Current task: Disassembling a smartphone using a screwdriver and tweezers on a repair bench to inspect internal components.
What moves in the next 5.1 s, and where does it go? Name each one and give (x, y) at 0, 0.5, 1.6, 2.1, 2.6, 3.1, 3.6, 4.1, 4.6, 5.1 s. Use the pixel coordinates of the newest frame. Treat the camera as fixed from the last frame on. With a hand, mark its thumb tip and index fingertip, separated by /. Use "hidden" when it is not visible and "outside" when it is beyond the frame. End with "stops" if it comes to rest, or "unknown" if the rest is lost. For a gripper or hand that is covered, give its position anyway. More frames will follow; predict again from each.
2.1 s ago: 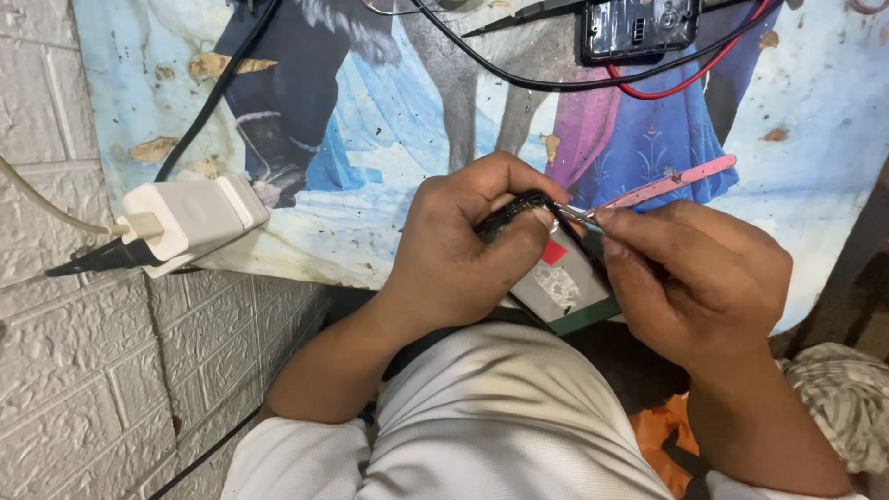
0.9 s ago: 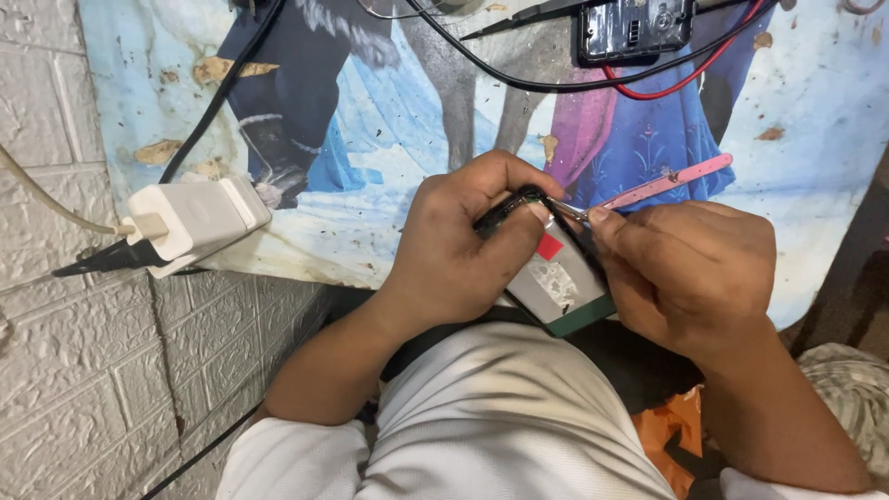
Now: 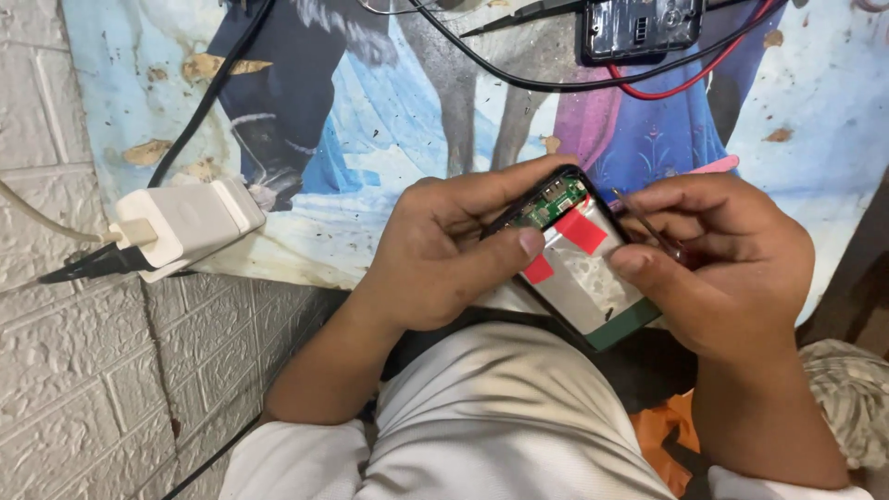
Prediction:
opened black power bank with battery and green circuit board: (575, 258) (592, 272) (588, 272) (589, 272) (587, 273) (590, 265) (580, 239) (576, 236) (566, 236) (525, 230)
red-handled screwdriver: (658, 236) (678, 235) (667, 222) (667, 220) (664, 220) (671, 210) (645, 194) (604, 220) (677, 219) (719, 231)
left hand: (540, 237)/(559, 161) (549, 264)/(576, 180) (546, 252)/(567, 174) (547, 252)/(571, 174) (547, 252)/(574, 175) (558, 285)/(578, 166) (568, 253)/(598, 145) (574, 255)/(600, 138) (539, 212)/(552, 166) (509, 174)/(547, 135)
right hand: (612, 248)/(644, 202) (645, 257)/(661, 228) (647, 242)/(650, 225) (645, 243)/(650, 223) (644, 244)/(647, 224) (650, 232)/(649, 219) (669, 222)/(663, 185) (643, 238)/(638, 219) (710, 244)/(698, 190) (685, 381)/(696, 166)

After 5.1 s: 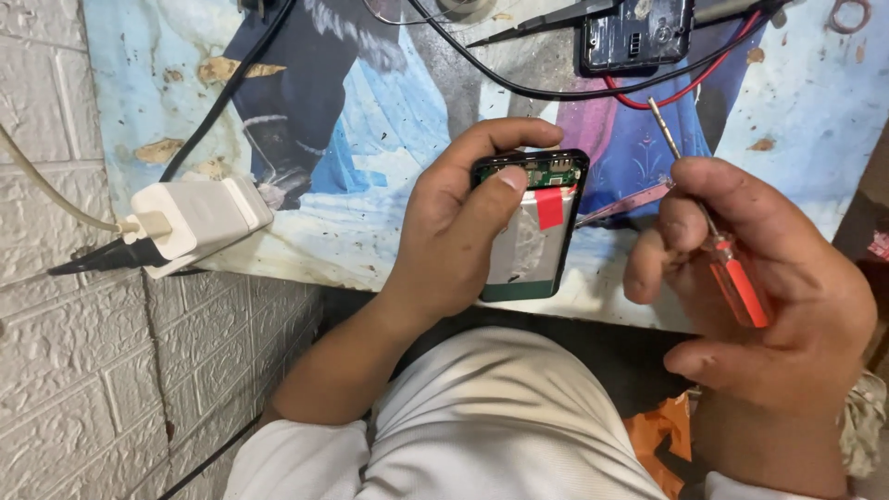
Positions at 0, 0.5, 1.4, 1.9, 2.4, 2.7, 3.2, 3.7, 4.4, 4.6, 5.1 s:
opened black power bank with battery and green circuit board: (531, 225) (545, 226) (507, 239) (486, 241) (516, 238) (522, 235) (520, 235) (524, 236) (514, 237) (509, 236) (505, 227)
red-handled screwdriver: (713, 225) (755, 182) (704, 140) stops
pink tweezers: (636, 200) (636, 200) (681, 193) (682, 234) (812, 241) (716, 242) (682, 243) (654, 254) (712, 203) (708, 196) (693, 247)
left hand: (516, 172)/(551, 137) (536, 154)/(551, 157) (514, 152)/(534, 163) (483, 151)/(507, 150) (514, 152)/(538, 150) (523, 149)/(550, 154) (523, 153)/(551, 155) (530, 162)/(551, 157) (508, 161)/(534, 156) (507, 160)/(541, 134) (499, 213)/(522, 129)
right hand: (682, 369)/(690, 168) (767, 206)/(772, 174) (672, 194)/(706, 197) (613, 362)/(638, 205) (656, 229)/(659, 200) (611, 227)/(624, 196) (615, 216)/(611, 196) (601, 209)/(596, 199) (645, 202)/(632, 191) (649, 192)/(631, 187) (614, 222)/(619, 198)

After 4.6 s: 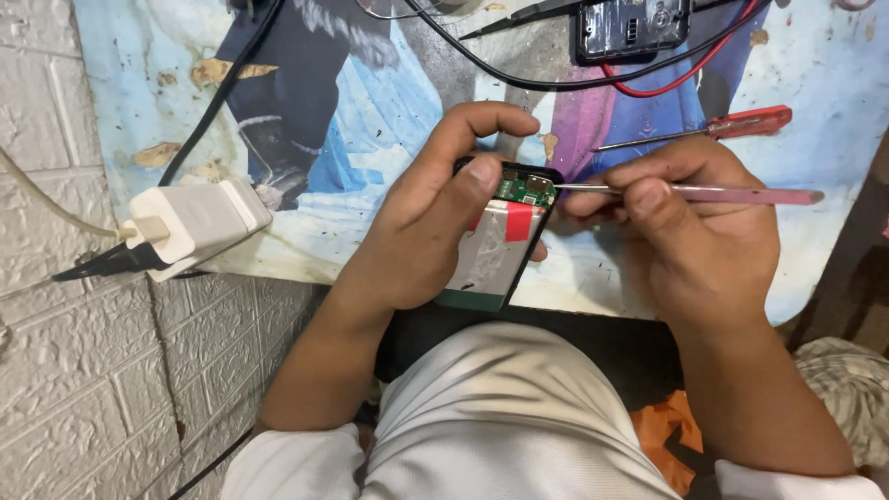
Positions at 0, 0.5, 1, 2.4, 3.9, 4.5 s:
pink tweezers: (690, 193) (684, 240) (622, 231) (563, 69) (647, 271) (649, 323)
left hand: (492, 159)/(529, 130) (490, 211)/(510, 126) (488, 206)/(506, 120) (511, 226)/(532, 156) (507, 153)/(549, 174) (509, 162)/(540, 175)
right hand: (641, 187)/(623, 181) (604, 219)/(610, 193) (532, 211)/(555, 199) (515, 115)/(525, 126) (580, 230)/(588, 231) (557, 203)/(554, 231)

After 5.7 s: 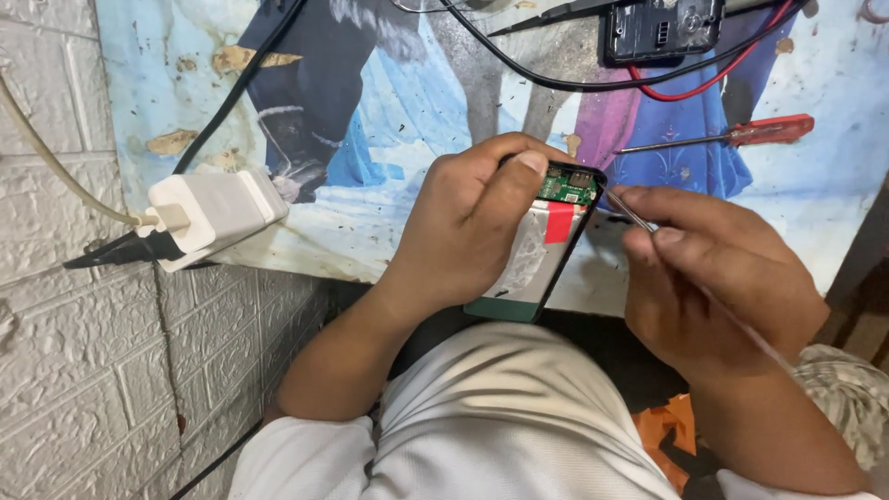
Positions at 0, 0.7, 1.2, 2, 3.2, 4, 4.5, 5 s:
opened black power bank with battery and green circuit board: (538, 243) (538, 247) (539, 258) (553, 242) (626, 176) (602, 189) stops
pink tweezers: (702, 285) (740, 209) (735, 211) (772, 203) (737, 182) (735, 211) (743, 222) (755, 231)
left hand: (534, 155)/(569, 173) (532, 166)/(580, 180) (548, 153)/(570, 166) (608, 241)/(557, 78) (632, 210)/(631, 151) (615, 242)/(600, 180) (603, 253)/(578, 191) (606, 252)/(571, 204)
right hand: (632, 239)/(661, 243) (674, 194)/(700, 187) (678, 207)/(704, 195) (705, 216)/(693, 198) (677, 174)/(693, 142) (674, 195)/(697, 167) (682, 203)/(710, 176) (692, 211)/(713, 185)

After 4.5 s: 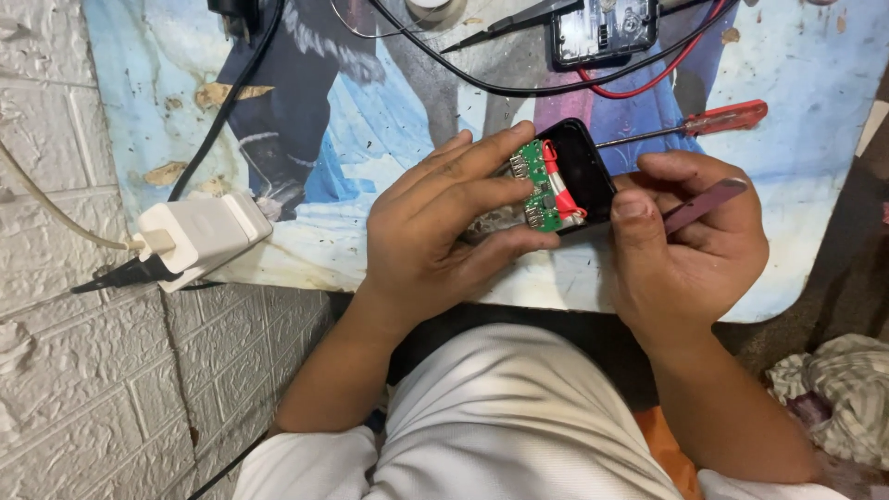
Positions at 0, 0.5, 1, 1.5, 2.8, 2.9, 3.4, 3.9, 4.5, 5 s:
opened black power bank with battery and green circuit board: (553, 187) (559, 188) (564, 193) (565, 194) (560, 207) (564, 208) (564, 206) (562, 193) stops
pink tweezers: (694, 210) (705, 217) (711, 224) (711, 223) (709, 241) (716, 245) (728, 249) (726, 232) (722, 210) (710, 206)
left hand: (555, 248)/(524, 191) (560, 248)/(520, 203) (563, 247)/(523, 214) (566, 255)/(525, 215) (567, 269)/(524, 221) (570, 262)/(519, 207) (571, 254)/(527, 207) (568, 244)/(526, 200) (573, 238)/(539, 201) (572, 233)/(543, 204)
right hand: (632, 195)/(662, 167) (640, 203)/(666, 175) (645, 209)/(675, 183) (645, 209)/(676, 180) (640, 215)/(673, 196) (645, 215)/(676, 199) (652, 213)/(689, 195) (837, 257)/(784, 210) (727, 219)/(762, 198) (675, 203)/(729, 190)

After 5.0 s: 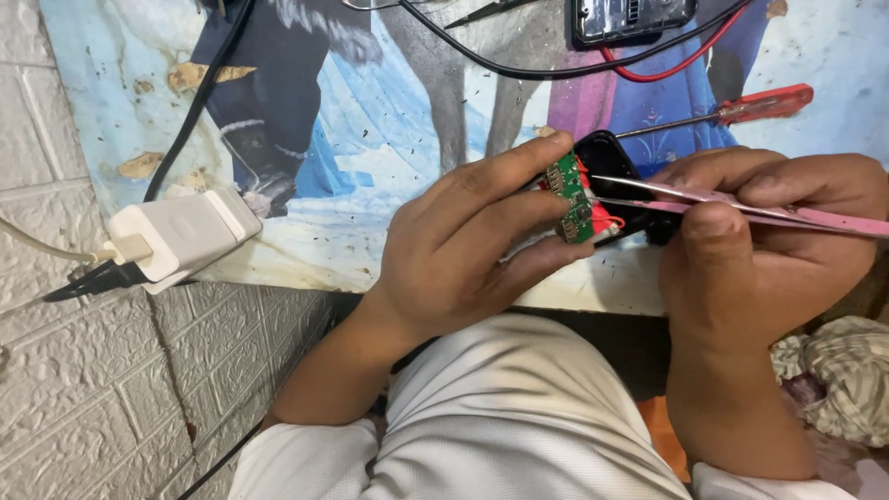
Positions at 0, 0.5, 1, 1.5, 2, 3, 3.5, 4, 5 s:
pink tweezers: (750, 211) (750, 215) (750, 212) (760, 201) (744, 172) (770, 174) stops
left hand: (593, 237)/(561, 205) (593, 240)/(563, 207) (587, 242)/(566, 207) (583, 247)/(571, 213) (586, 264)/(569, 194) (586, 256)/(551, 142) stops
right hand: (713, 209)/(770, 192) (707, 209)/(758, 199) (710, 212)/(771, 196) (751, 212)/(792, 190) (648, 238)/(729, 194) (665, 243)/(754, 204) stops

